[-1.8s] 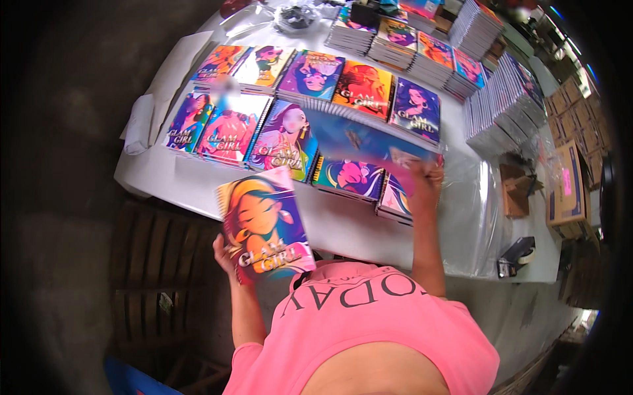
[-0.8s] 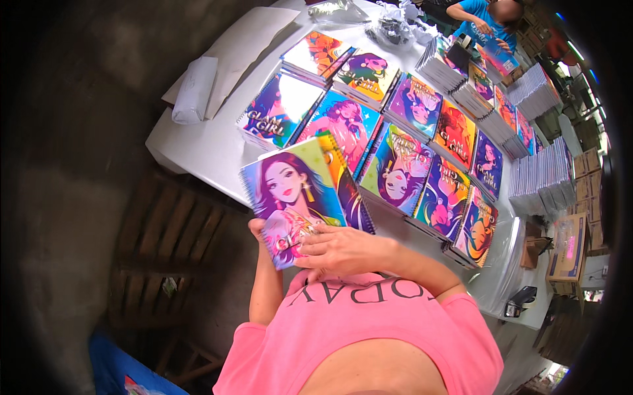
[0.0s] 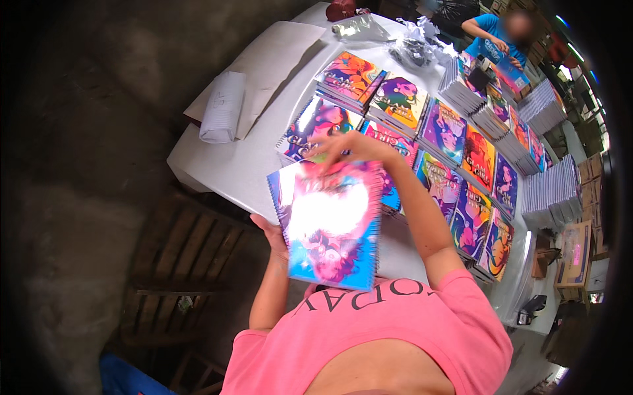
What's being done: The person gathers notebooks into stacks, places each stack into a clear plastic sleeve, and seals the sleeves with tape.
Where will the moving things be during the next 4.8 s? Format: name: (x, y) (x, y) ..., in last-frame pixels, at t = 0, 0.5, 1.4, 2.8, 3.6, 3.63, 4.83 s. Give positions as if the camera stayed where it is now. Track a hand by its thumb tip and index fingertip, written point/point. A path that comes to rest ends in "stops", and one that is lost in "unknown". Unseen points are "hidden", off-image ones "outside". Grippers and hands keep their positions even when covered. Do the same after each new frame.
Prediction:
stack of colorful spiral notebooks: (326, 224) (272, 237) (318, 177) (349, 172) (392, 182) (387, 185) (449, 241)
left hand: (256, 218)/(298, 195) (237, 247)/(254, 223) (283, 191)/(294, 167) (292, 179)/(323, 166) (354, 186)/(370, 169) (358, 188)/(374, 170) (425, 240)/(438, 218)
right hand: (335, 167)/(321, 165) (300, 172)/(286, 153) (395, 77)/(393, 70) (352, 220)/(342, 191) (415, 214)/(412, 198) (428, 198)/(426, 182) (510, 197)/(509, 190)

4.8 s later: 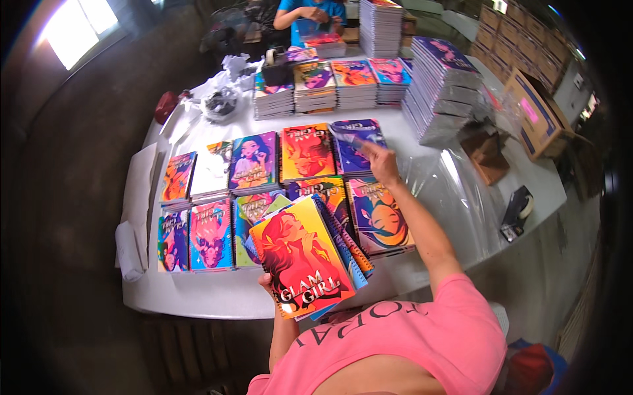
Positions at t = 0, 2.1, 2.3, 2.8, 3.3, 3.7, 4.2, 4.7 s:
stack of colorful spiral notebooks: (307, 257) (474, 226) (475, 231) (457, 203) (456, 205) (451, 205) (458, 201) (453, 203)
left hand: (266, 277)/(281, 245) (467, 235)/(443, 209) (455, 232)/(446, 217) (439, 206)/(414, 202) (438, 216)/(414, 190) (435, 214)/(405, 198) (443, 227)/(430, 199) (427, 231)/(410, 188)
right hand: (370, 152)/(365, 147) (474, 227)/(477, 201) (482, 224)/(479, 211) (465, 198)/(462, 199) (462, 200)/(460, 204) (457, 201)/(455, 203) (465, 197)/(461, 199) (459, 199)/(455, 200)

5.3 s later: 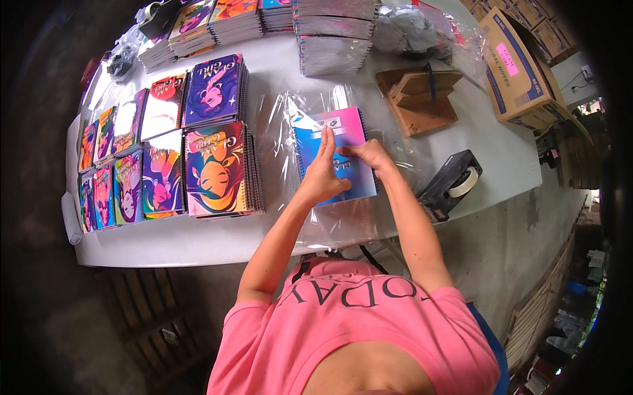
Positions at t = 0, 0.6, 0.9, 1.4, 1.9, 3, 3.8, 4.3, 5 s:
clear plastic wrapping sheet: (331, 163) (331, 162) (330, 164) (329, 165) (332, 163) (339, 162) (344, 159) (339, 162) (338, 166)
left hand: (344, 184)/(324, 125) (338, 185)/(322, 124) (355, 184)/(328, 128) (341, 231)/(324, 187) (318, 194)/(322, 167) (327, 181)/(332, 142) (329, 174)/(347, 146) (335, 176)/(348, 147) (350, 189)/(332, 127)
right hand: (338, 152)/(344, 149) (336, 149)/(343, 148) (337, 149)/(354, 143) (334, 153)/(367, 122) (333, 153)/(366, 123) (367, 176)/(371, 152) (366, 105)/(371, 90) (357, 145)/(331, 129) (338, 161)/(335, 153)

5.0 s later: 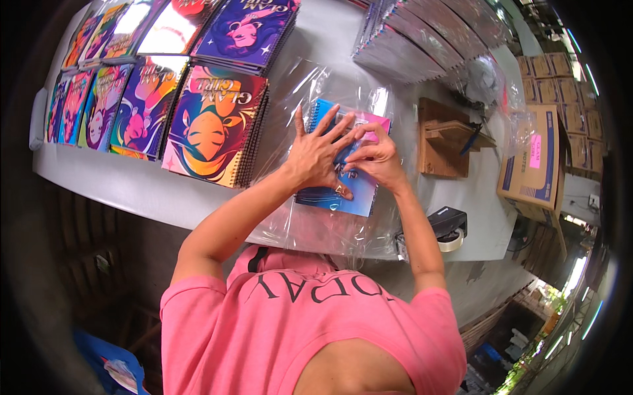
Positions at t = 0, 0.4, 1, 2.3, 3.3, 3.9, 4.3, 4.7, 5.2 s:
stack of colorful spiral notebooks: (343, 158) (344, 157) (344, 155) (343, 156) (345, 157) (346, 155) (358, 173) (338, 181) (339, 179)
clear plastic wrapping sheet: (341, 166) (343, 163) (341, 163) (340, 163) (342, 162) (345, 159) (358, 173) (342, 196) (339, 182)
piece of clear tape: hidden hidden hidden (406, 260) (334, 144) hidden hidden hidden hidden
left hand: (347, 199)/(358, 129) (346, 160)/(341, 113) (328, 163)/(337, 123) (333, 168)/(344, 127) (335, 168)/(346, 119) (340, 166)/(295, 103) (331, 213)/(283, 116) (321, 219)/(296, 123) (321, 220)/(299, 123)
right hand: (348, 166)/(350, 158) (339, 164)/(334, 115) (311, 267)/(313, 257) (409, 263)/(404, 258) (331, 147)/(337, 153) (355, 150)/(385, 138) (364, 197)/(411, 157) (390, 233)/(416, 216) (468, 164)/(474, 117)

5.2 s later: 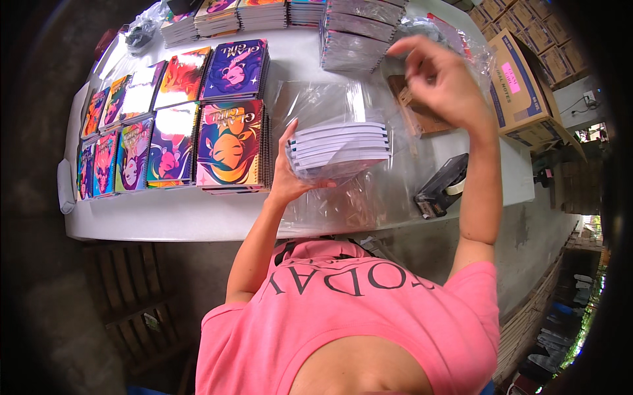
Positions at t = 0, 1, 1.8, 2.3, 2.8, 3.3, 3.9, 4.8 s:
stack of colorful spiral notebooks: (338, 151) (343, 156) (339, 153) (346, 148) (356, 146) (352, 150) (341, 148) (342, 149)
clear plastic wrapping sheet: (339, 154) (349, 162) (339, 159) (346, 155) (357, 152) (351, 155) (341, 152) (342, 149)
piece of clear tape: hidden hidden hidden hidden hidden (422, 220) (338, 146) hidden
left hand: (335, 188)/(294, 122) (341, 206)/(276, 123) (310, 191)/(346, 152) (308, 193)/(353, 148) (310, 190)/(359, 155) (308, 192)/(359, 161) (306, 193)/(361, 167) (330, 142)/(323, 128)
right hand: (415, 85)/(396, 51) (357, 195)/(388, 122) (369, 181)/(366, 148) (368, 186)/(364, 152) (449, 203)/(443, 205) (431, 221)/(429, 221) (348, 145)/(349, 87) (355, 151)/(358, 129)

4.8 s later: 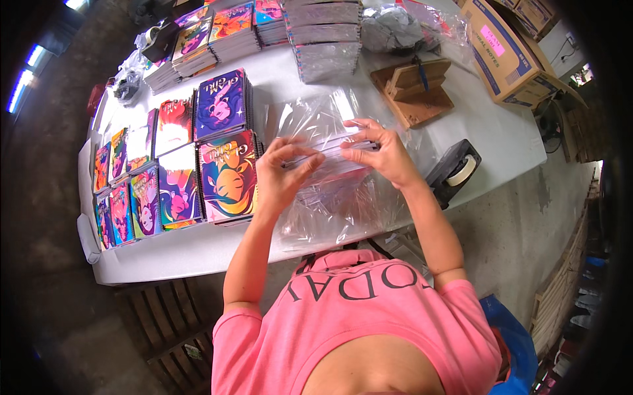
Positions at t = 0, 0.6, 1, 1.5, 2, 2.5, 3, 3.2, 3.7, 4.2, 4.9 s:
stack of colorful spiral notebooks: (331, 163) (332, 163) (330, 168) (337, 159) (341, 159) (335, 159) (338, 159) (338, 162) (328, 156) (346, 177) (331, 187)
clear plastic wrapping sheet: (331, 163) (331, 159) (330, 165) (337, 162) (341, 163) (336, 162) (339, 162) (338, 165) (328, 161) (353, 190) (336, 194)
piece of clear tape: hidden hidden hidden hidden hidden (430, 220) (344, 183) (346, 186) hidden hidden hidden
left hand: (318, 160)/(309, 147) (313, 97)/(315, 78) (320, 153)/(313, 138) (323, 183)/(336, 175) (331, 182)/(341, 179) (333, 184)/(339, 184) (330, 183)/(338, 179) (327, 189)/(338, 175) (360, 169)/(363, 100) (315, 213)/(294, 181) (348, 224)/(334, 233)
right hand: (344, 163)/(343, 140) (342, 144)/(340, 140) (343, 144)/(340, 138) (428, 187)/(430, 179) (457, 196)/(447, 190) (429, 223)/(429, 225) (351, 176)/(342, 197) (343, 181)/(342, 203) (299, 225)/(307, 225) (364, 188)/(374, 148) (380, 211)/(383, 162)

